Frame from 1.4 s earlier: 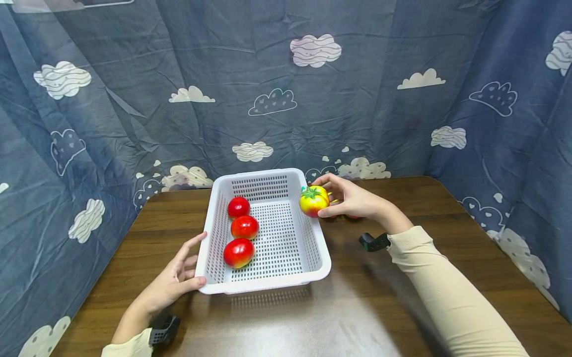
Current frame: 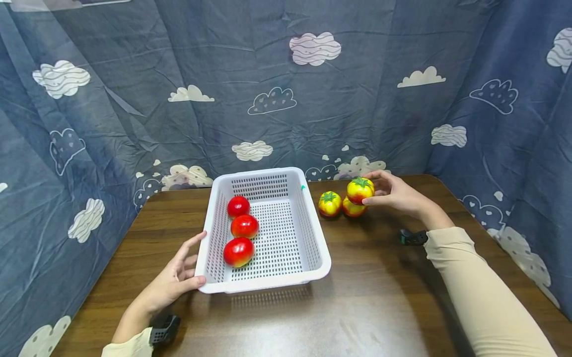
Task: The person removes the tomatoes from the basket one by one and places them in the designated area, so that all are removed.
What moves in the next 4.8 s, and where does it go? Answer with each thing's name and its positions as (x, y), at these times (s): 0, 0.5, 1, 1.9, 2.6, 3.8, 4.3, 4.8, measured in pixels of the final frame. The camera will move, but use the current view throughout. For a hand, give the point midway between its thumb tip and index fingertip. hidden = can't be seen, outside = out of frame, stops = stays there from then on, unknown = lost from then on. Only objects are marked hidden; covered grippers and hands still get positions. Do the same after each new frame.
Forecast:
red and yellow tomato: (360, 191) (377, 192) (384, 201) (383, 208) stops
right hand: (370, 190) (386, 189) (394, 199) (391, 206) (392, 207) (393, 206) (399, 200) (405, 184)

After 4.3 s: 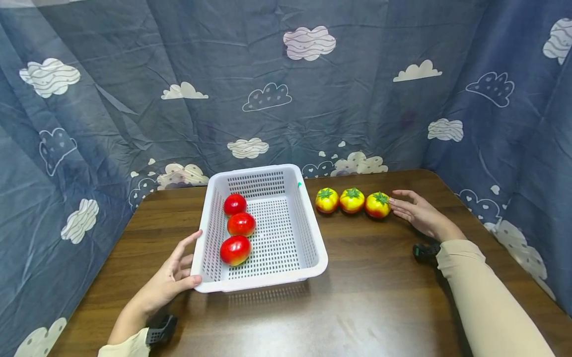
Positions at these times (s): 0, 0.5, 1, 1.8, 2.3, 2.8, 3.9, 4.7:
right hand: (396, 196) (402, 179) (364, 163) (295, 189) (265, 212) (249, 232) (248, 245) (246, 244)

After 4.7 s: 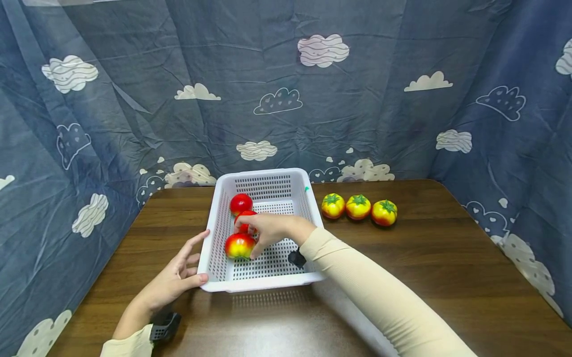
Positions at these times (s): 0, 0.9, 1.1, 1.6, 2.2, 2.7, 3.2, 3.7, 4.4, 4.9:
red and yellow tomato: (240, 247) (240, 248) (239, 248) (242, 244) (249, 231) (256, 226) (267, 219) (282, 210) (310, 200) (321, 202)
right hand: (252, 245) (248, 245) (246, 245) (249, 240) (257, 227) (267, 220) (279, 213) (294, 205) (324, 196) (334, 198)

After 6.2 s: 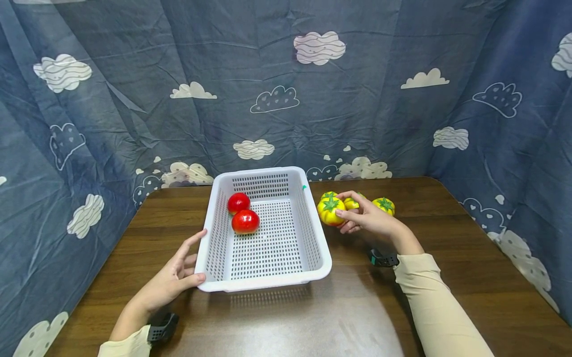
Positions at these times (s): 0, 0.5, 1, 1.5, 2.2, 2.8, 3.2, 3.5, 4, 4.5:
red and yellow tomato: (332, 211) (332, 220) (334, 226) stops
right hand: (344, 205) (344, 214) (344, 219) (344, 222) (346, 223) (347, 224) (349, 222) (351, 215) (341, 198) (318, 192)

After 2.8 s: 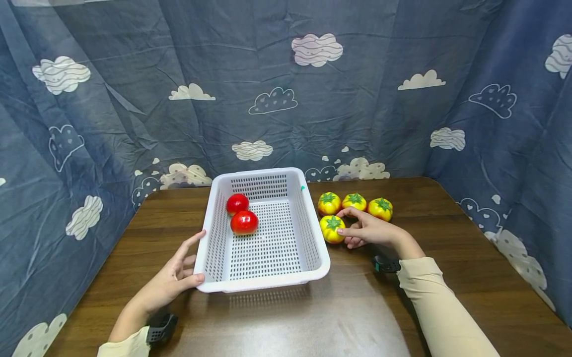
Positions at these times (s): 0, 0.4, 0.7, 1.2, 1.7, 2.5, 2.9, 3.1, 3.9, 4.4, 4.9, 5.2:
right hand: (346, 224) (347, 222) (349, 215) (339, 198) (316, 192) (282, 199) (264, 202) (258, 206) (254, 215) (254, 219) (254, 221) (253, 223)

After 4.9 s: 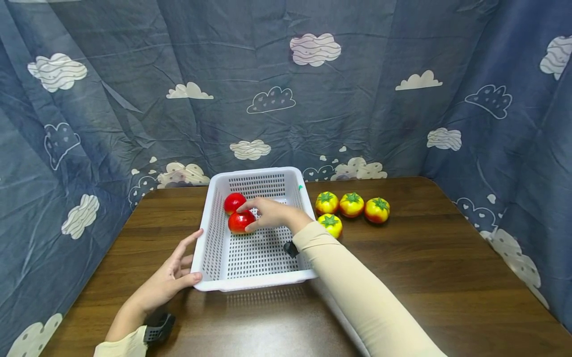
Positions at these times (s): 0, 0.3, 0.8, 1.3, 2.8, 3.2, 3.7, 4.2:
red and yellow tomato: (241, 222) (241, 224) (240, 229) (240, 234) (239, 237) (236, 233) (227, 233) (229, 228)
right hand: (252, 220) (251, 223) (250, 229) (250, 233) (243, 235) (240, 230) (233, 230) (235, 225)

